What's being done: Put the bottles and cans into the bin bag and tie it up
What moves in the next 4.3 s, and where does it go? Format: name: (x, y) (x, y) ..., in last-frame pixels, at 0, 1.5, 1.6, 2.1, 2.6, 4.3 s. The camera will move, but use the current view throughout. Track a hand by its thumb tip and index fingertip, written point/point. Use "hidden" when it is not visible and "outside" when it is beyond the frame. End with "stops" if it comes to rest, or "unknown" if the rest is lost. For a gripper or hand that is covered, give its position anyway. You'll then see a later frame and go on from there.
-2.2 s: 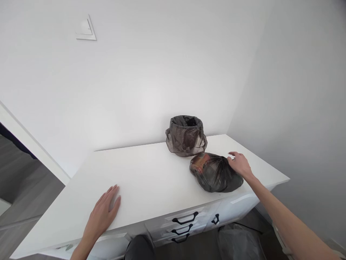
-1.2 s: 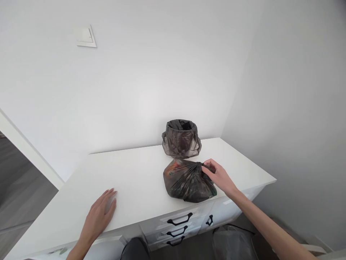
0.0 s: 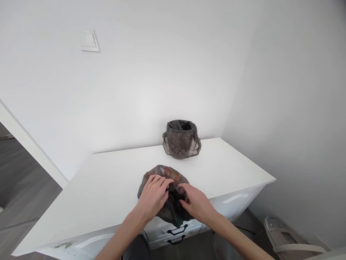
loose translucent black plastic bag: (165, 195) (178, 192) (174, 191) (170, 197) (170, 195) (167, 192)
left hand: (166, 190)/(174, 184) (164, 173)/(164, 166) (175, 183)/(179, 176) (164, 202)/(164, 199) (160, 210)/(170, 195) unknown
right hand: (184, 200)/(178, 189) (202, 204)/(198, 186) (196, 205)/(189, 187) (188, 239)/(184, 218) (199, 206)/(195, 195) (188, 197)/(180, 184)

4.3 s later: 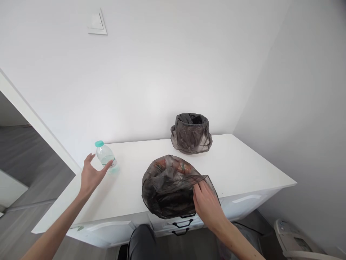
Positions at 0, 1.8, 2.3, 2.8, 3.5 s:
loose translucent black plastic bag: (176, 188) (185, 194) (183, 191) (184, 189) (189, 196)
clear plastic bottle with teal cap: hidden (87, 177) (90, 174) (93, 170) (93, 170)
right hand: (198, 193)/(189, 180) (199, 213)/(185, 193) (196, 190)/(190, 170) (191, 176)/(188, 162) (216, 251)/(215, 218)

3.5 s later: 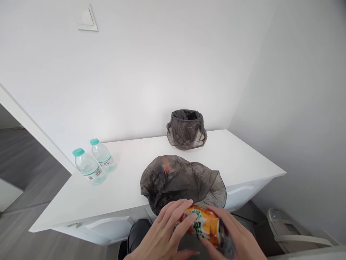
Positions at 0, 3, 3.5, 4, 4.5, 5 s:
loose translucent black plastic bag: (181, 183) (181, 183) (181, 183) (181, 183) (181, 183) (203, 198)
orange soda can with open top: (201, 223) (72, 190) stops
right hand: (208, 236)/(207, 206) (207, 233)/(200, 225) (205, 218)/(200, 215) (206, 220)/(201, 216) (199, 210)/(194, 210) (251, 195)/(233, 186)

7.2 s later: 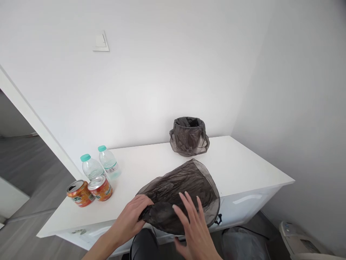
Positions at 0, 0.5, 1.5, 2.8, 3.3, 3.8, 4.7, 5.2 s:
loose translucent black plastic bag: (178, 198) (172, 184) (166, 189) (184, 187) (185, 189) (177, 188) (192, 180) (211, 174)
left hand: (139, 218)/(154, 211) (141, 193)/(143, 183) (134, 219)/(136, 197) (181, 212)/(184, 189) (175, 188)/(179, 174) (184, 198)/(184, 183) (148, 194)/(150, 180) (150, 194)/(151, 182)

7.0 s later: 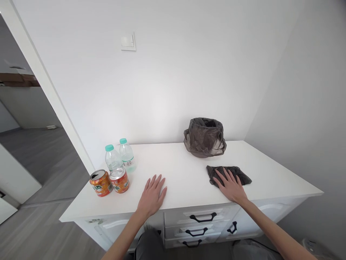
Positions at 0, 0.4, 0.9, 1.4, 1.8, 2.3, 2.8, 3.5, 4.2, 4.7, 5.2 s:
small bin with black liner: (205, 137) (205, 137) (205, 137) (205, 137) (205, 137) (205, 137) (203, 138) (186, 150) (181, 158) stops
clear plastic bottle with teal cap: (127, 155) (127, 155) (127, 155) (127, 155) (127, 155) (127, 155) (127, 155) (127, 155) (127, 155) (128, 149) (173, 135)
left hand: (165, 190)/(165, 179) (165, 190)/(166, 180) (165, 189)/(166, 179) (165, 189)/(166, 179) (165, 189)/(166, 179) (163, 189)/(165, 179) (162, 190)/(164, 180) (162, 192)/(164, 181) (139, 160)/(141, 152) (130, 140)/(129, 137) (178, 121)/(177, 118)

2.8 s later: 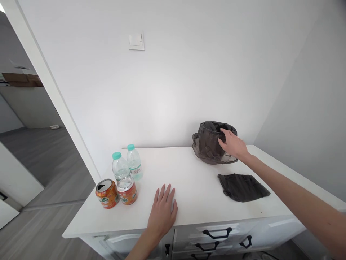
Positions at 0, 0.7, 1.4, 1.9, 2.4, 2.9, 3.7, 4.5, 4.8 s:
small bin with black liner: (215, 143) (199, 157) (196, 167) stops
clear plastic bottle with teal cap: (135, 162) (135, 162) (135, 162) (137, 155) (194, 142) (190, 151) hidden hidden hidden
clear plastic bottle with teal cap: (121, 168) (121, 168) (121, 168) (121, 168) (121, 168) (121, 168) (121, 168) (126, 147) (205, 112)
left hand: (174, 201)/(176, 189) (175, 203)/(176, 190) (152, 170)/(153, 161) (140, 146)/(139, 142) (205, 129)/(200, 125) (197, 149)/(197, 146) (176, 132)/(179, 147) (128, 147)/(125, 140) (197, 111)/(185, 104)
right hand: (220, 140)/(221, 130) (209, 152)/(211, 149) (235, 176)/(238, 163) (224, 187)/(222, 186) (221, 188)/(220, 190) (222, 187)/(220, 189) (222, 186)/(220, 189) (220, 191)/(219, 192) (220, 190)/(219, 191)

